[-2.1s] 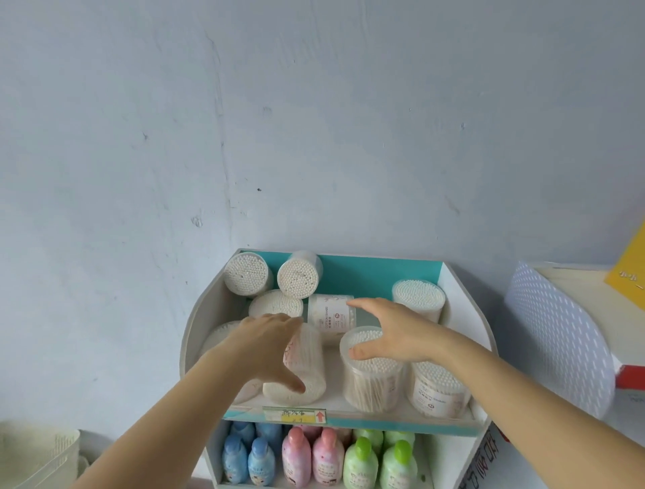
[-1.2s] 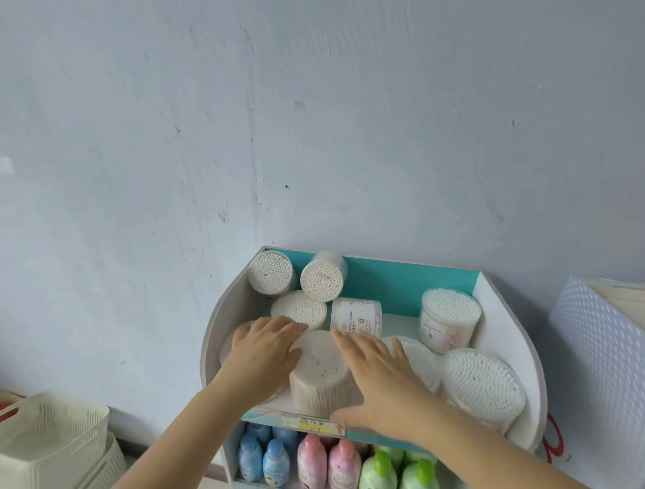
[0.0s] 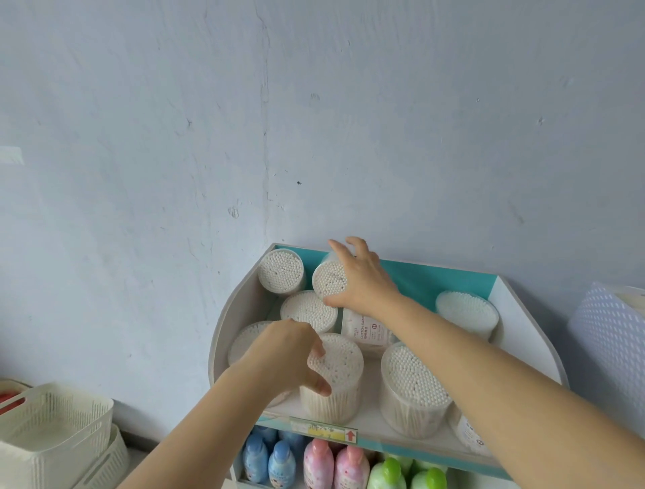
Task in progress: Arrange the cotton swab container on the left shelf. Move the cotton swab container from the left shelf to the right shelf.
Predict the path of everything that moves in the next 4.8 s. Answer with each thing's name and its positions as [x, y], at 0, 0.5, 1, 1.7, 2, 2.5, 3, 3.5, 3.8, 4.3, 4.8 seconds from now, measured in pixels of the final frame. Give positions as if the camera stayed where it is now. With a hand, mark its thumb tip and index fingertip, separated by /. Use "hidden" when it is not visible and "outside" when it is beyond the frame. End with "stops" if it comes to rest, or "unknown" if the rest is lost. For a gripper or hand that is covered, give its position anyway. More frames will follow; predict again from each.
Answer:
small cotton swab container: [334, 277] [342, 260] [363, 269] [406, 349] [550, 428] hidden hidden hidden hidden outside outside
left hand: [332, 387]/[327, 344] [332, 389]/[325, 344] [342, 261]/[344, 274] [424, 394]/[379, 263] outside/[481, 296] unknown
right hand: [325, 300]/[331, 238] [338, 262]/[362, 248] [365, 306]/[383, 251] [391, 407]/[418, 309] outside/[507, 384] unknown

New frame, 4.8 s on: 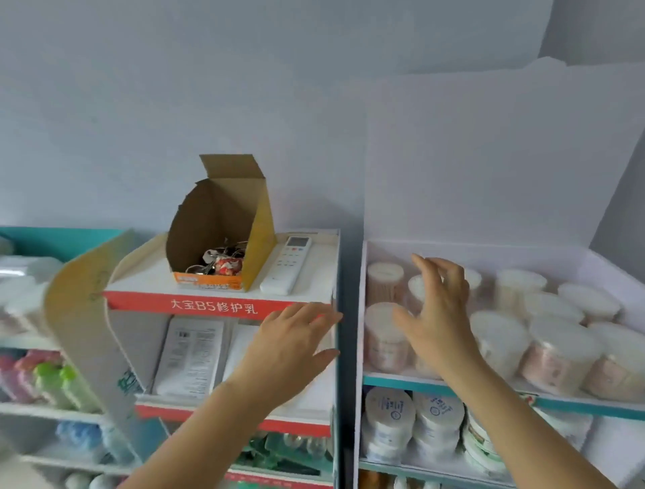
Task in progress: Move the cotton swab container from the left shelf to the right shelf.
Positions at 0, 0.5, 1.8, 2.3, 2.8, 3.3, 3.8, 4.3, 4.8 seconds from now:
left hand: [344, 340]/[345, 301] [43, 357]/[55, 314] outside outside outside outside outside outside outside
right hand: [396, 305]/[410, 256] [116, 309]/[129, 255] outside outside outside outside outside outside outside

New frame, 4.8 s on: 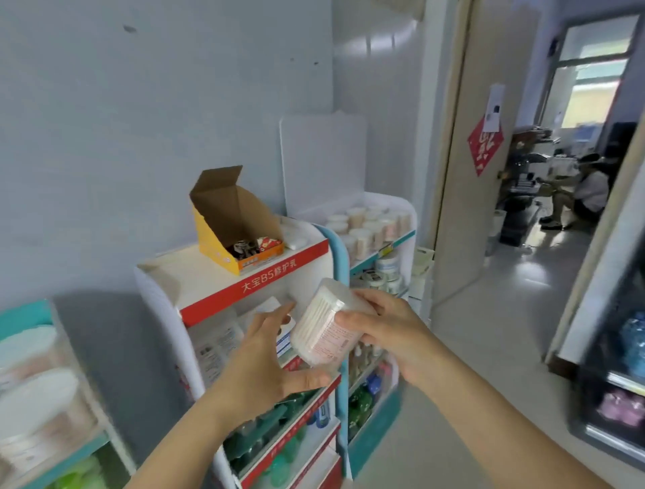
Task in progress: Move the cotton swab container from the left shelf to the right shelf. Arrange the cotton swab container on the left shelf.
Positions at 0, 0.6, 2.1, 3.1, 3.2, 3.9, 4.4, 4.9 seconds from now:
small cotton swab container: [331, 325] [442, 253] [362, 205] [377, 203] [377, 203] hidden hidden hidden
left hand: [337, 376]/[302, 296] [401, 264]/[392, 241] [359, 219]/[347, 213] [352, 229]/[335, 221] [352, 239]/[334, 232] [329, 353]/[287, 354] outside outside
right hand: [332, 320]/[341, 296] [441, 247]/[449, 235] [359, 211]/[350, 197] [346, 211]/[331, 200] [344, 214]/[328, 204] [292, 294]/[262, 279] [77, 429]/[27, 396] outside

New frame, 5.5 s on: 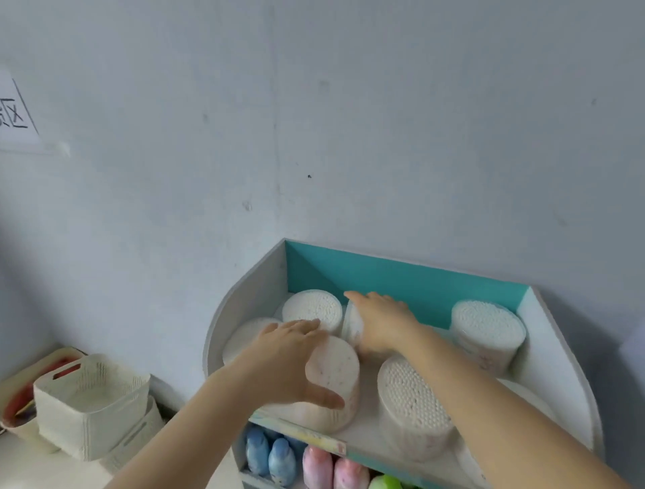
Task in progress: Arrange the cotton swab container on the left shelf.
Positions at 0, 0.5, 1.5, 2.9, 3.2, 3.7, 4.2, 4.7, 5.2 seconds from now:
loosely filled cotton swab container: [356, 325] [384, 306] [368, 316] stops
large cotton swab container: [331, 381] [331, 381] [331, 381] [306, 369] [315, 365] [314, 382] [308, 384] [313, 344] [293, 329]
large cotton swab container: [250, 346] [250, 346] [250, 346] [254, 362] [245, 364] [239, 368] [236, 369] [229, 366] [213, 372]
left hand: [345, 400]/[334, 322] [338, 344]/[337, 305] [354, 426]/[371, 343] [251, 387]/[269, 328] [248, 393]/[274, 330] [249, 395]/[263, 338] [251, 395]/[268, 334] [251, 392]/[275, 318] [277, 363]/[302, 275]
right hand: [352, 348]/[346, 289] [363, 312]/[412, 253] [431, 390]/[449, 322] [259, 373]/[279, 302] [290, 382]/[319, 309] [275, 390]/[333, 340] [276, 361]/[327, 308] [304, 352]/[341, 286] [305, 330]/[325, 307]

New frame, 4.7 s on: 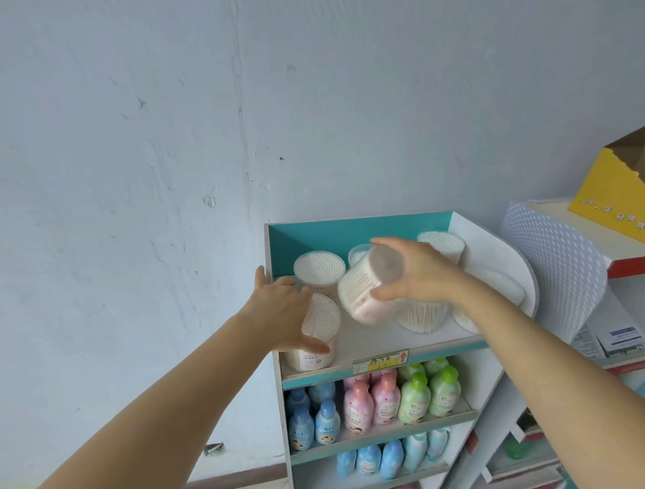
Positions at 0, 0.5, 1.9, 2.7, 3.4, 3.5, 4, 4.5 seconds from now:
large cotton swab container: [371, 285] [374, 270] [367, 323] stops
left hand: [331, 348]/[309, 288] [385, 293]/[350, 232] [326, 342]/[325, 309] [323, 348]/[323, 314] [323, 348]/[322, 314] [323, 348]/[322, 315] [323, 348]/[321, 314] [330, 341]/[323, 311]
right hand: [369, 293]/[369, 237] [399, 259]/[376, 251] [346, 331]/[350, 281] [364, 337]/[356, 275] [367, 340]/[336, 289] [345, 313]/[355, 272] [357, 340]/[350, 281] [411, 314]/[404, 261]

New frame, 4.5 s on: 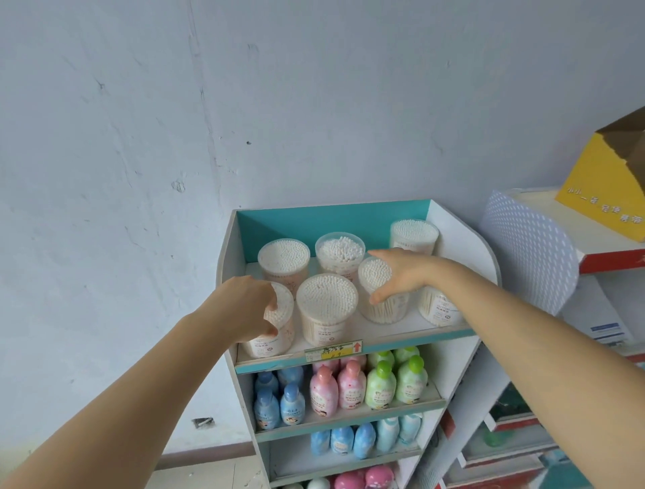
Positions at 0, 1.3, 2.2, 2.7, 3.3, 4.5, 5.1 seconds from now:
large cotton swab container: [383, 289] [383, 302] stops
large cotton swab container: [284, 263] [284, 263] [284, 263] [287, 262] [274, 266] [263, 260] [263, 260]
large cotton swab container: [413, 239] [413, 239] [413, 239] [413, 239] [413, 239] [390, 251] [386, 249]
left hand: [279, 328]/[278, 298] [290, 326]/[278, 301] [362, 301]/[361, 274] [282, 250]/[281, 236] [300, 266]/[279, 248] [337, 258]/[335, 239] [336, 253]/[335, 239]
right hand: [367, 303]/[370, 249] [386, 295]/[375, 246] [415, 284]/[407, 235] [333, 262]/[339, 219] [319, 266]/[340, 221] [376, 261]/[382, 222] [377, 241]/[385, 220]

